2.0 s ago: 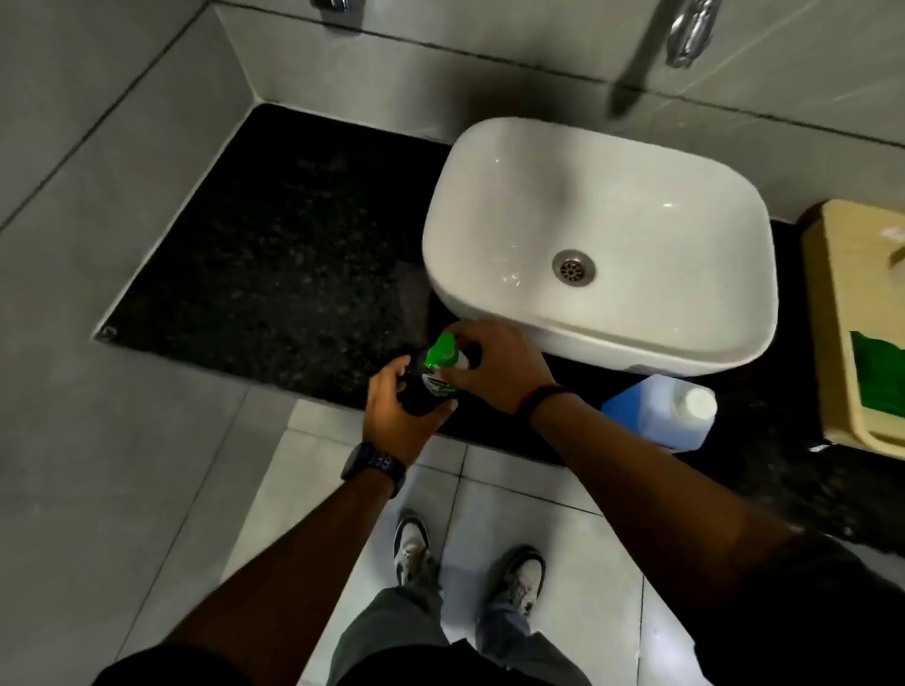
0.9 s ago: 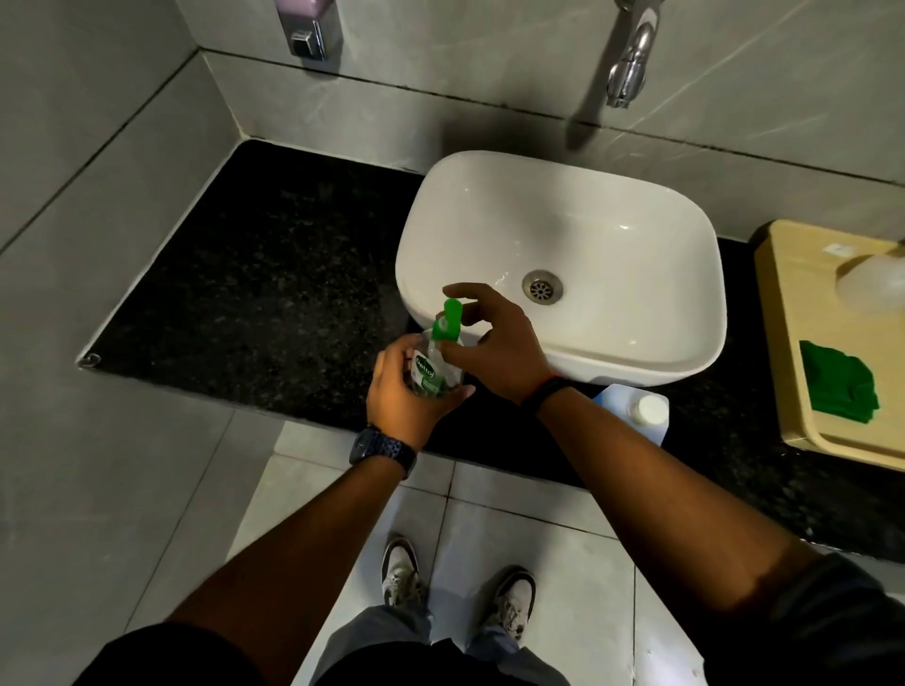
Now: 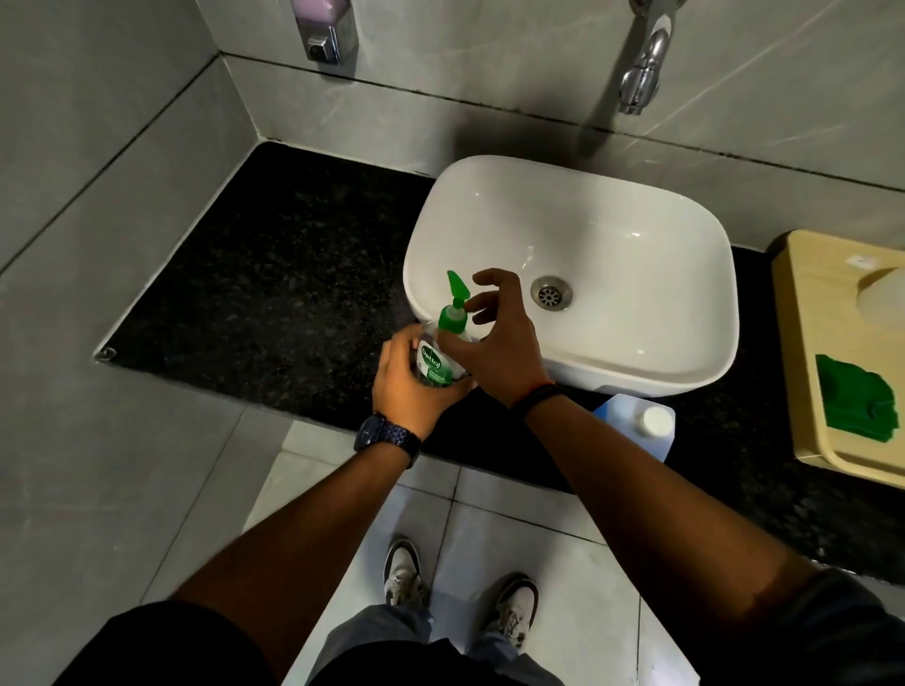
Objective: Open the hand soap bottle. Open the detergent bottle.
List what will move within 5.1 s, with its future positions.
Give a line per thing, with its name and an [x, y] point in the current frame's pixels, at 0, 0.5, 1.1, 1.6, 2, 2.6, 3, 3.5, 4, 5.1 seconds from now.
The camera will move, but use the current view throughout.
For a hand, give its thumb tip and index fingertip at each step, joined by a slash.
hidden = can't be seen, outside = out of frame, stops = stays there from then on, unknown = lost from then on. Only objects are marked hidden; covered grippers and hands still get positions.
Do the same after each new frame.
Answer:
clear hand soap bottle with green label: [440, 358] [439, 355] [418, 352] [374, 366] [372, 378] stops
green pump top with tube: [454, 314] [453, 313] [507, 205] [440, 386] [431, 405] [473, 424] stops
left hand: [475, 379]/[432, 329] [474, 375]/[431, 326] [453, 376]/[401, 334] [408, 387]/[361, 345] [406, 402]/[359, 353] [483, 358]/[422, 304] [662, 437]/[653, 384] [683, 435]/[662, 403] [664, 442]/[636, 396] [691, 444]/[636, 414]
right hand: [435, 327]/[472, 280] [435, 327]/[468, 275] [493, 221]/[547, 196] [439, 392]/[437, 363] [435, 406]/[432, 377] [549, 329]/[565, 319] [668, 458]/[687, 401] [629, 469]/[644, 408] stops

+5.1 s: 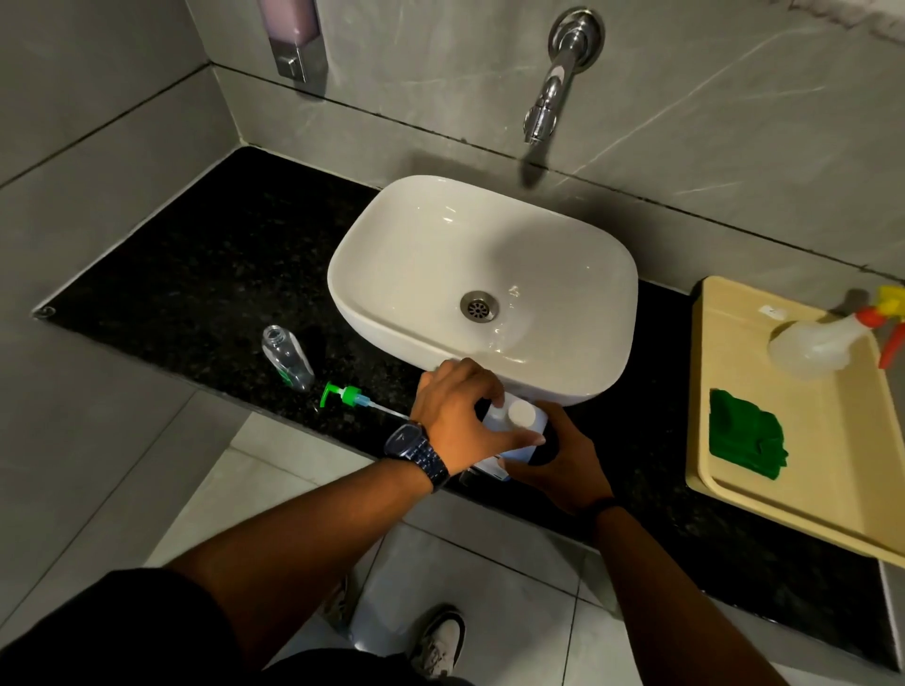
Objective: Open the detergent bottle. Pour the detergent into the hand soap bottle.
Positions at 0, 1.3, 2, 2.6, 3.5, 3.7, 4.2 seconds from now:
clear hand soap bottle with green label: [288, 359] [288, 359] [288, 359] [299, 318] [447, 209] [468, 215] [487, 218]
blue detergent bottle: [509, 437] [503, 434] [504, 433] [504, 409] [641, 106] [626, 135] [637, 161]
white screw cap: [522, 414] [427, 401] [427, 410] stops
left hand: [541, 434]/[501, 404] [439, 409]/[425, 375] [316, 385]/[243, 336] [336, 339]/[285, 298] [491, 272]/[442, 153] [512, 281]/[465, 158] [532, 282]/[485, 159]
right hand: [499, 460]/[517, 408] [501, 463]/[520, 408] [494, 464]/[514, 411] [495, 426]/[524, 376] [591, 175]/[666, 27] [593, 216]/[654, 79] [621, 237]/[681, 95]

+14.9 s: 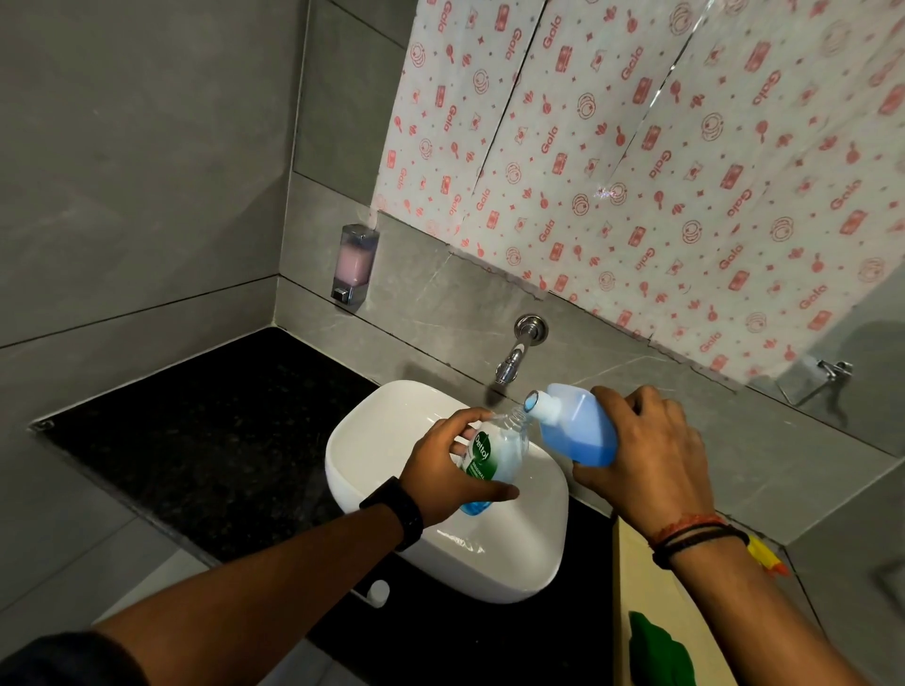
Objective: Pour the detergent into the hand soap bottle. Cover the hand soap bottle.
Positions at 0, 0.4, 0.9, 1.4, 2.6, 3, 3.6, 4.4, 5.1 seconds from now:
clear hand soap bottle with green label: [495, 455] [494, 454] [495, 455] [495, 455] [492, 457] [488, 456] [390, 448] [251, 494] [247, 499]
blue detergent bottle: [574, 424] [573, 423] [574, 423] [573, 425] [572, 425] [567, 426] [515, 485] [441, 603] [449, 605]
left hand: [521, 492]/[497, 416] [522, 491]/[497, 416] [522, 493]/[498, 417] [521, 492]/[497, 419] [517, 492]/[494, 419] [510, 490]/[486, 418] [410, 477]/[387, 417] [275, 512]/[246, 473] [269, 522]/[245, 480]
right hand: [573, 475]/[593, 395] [574, 473]/[592, 395] [577, 475]/[594, 399] [576, 473]/[592, 399] [572, 476]/[589, 397] [561, 474]/[584, 394] [501, 498]/[525, 451] [434, 630]/[454, 576] [485, 593]/[500, 576]

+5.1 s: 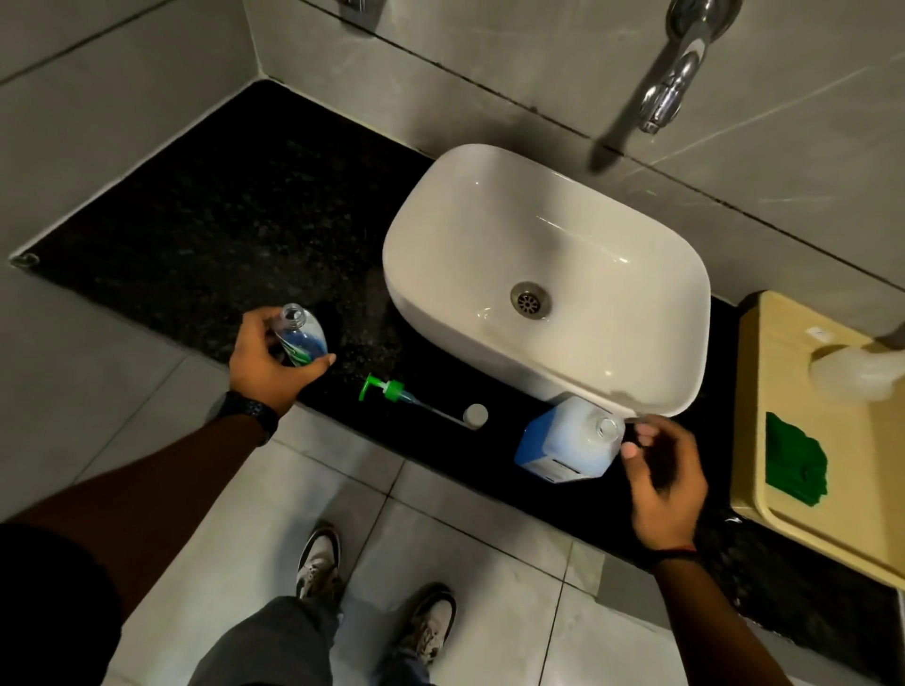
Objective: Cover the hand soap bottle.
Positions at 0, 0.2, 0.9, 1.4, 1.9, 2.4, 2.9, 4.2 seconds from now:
clear hand soap bottle with green label: [300, 337] [300, 337] [303, 339] [317, 308] [425, 275] [496, 277] [526, 276] [531, 301]
green pump top with tube: [396, 392] [396, 392] [390, 385] [397, 229] outside [559, 159] [593, 168] [593, 214]
left hand: [335, 359]/[289, 315] [334, 359]/[288, 314] [330, 362]/[285, 320] [352, 335]/[304, 278] [458, 314]/[407, 226] [529, 323]/[488, 210] [558, 323]/[512, 206] [565, 341]/[538, 214]
right hand: [627, 439]/[644, 417] [595, 396]/[625, 374] [386, 388]/[386, 371] [383, 235]/[400, 211] outside [549, 177]/[566, 134] [584, 195]/[611, 141] [552, 234]/[677, 110]

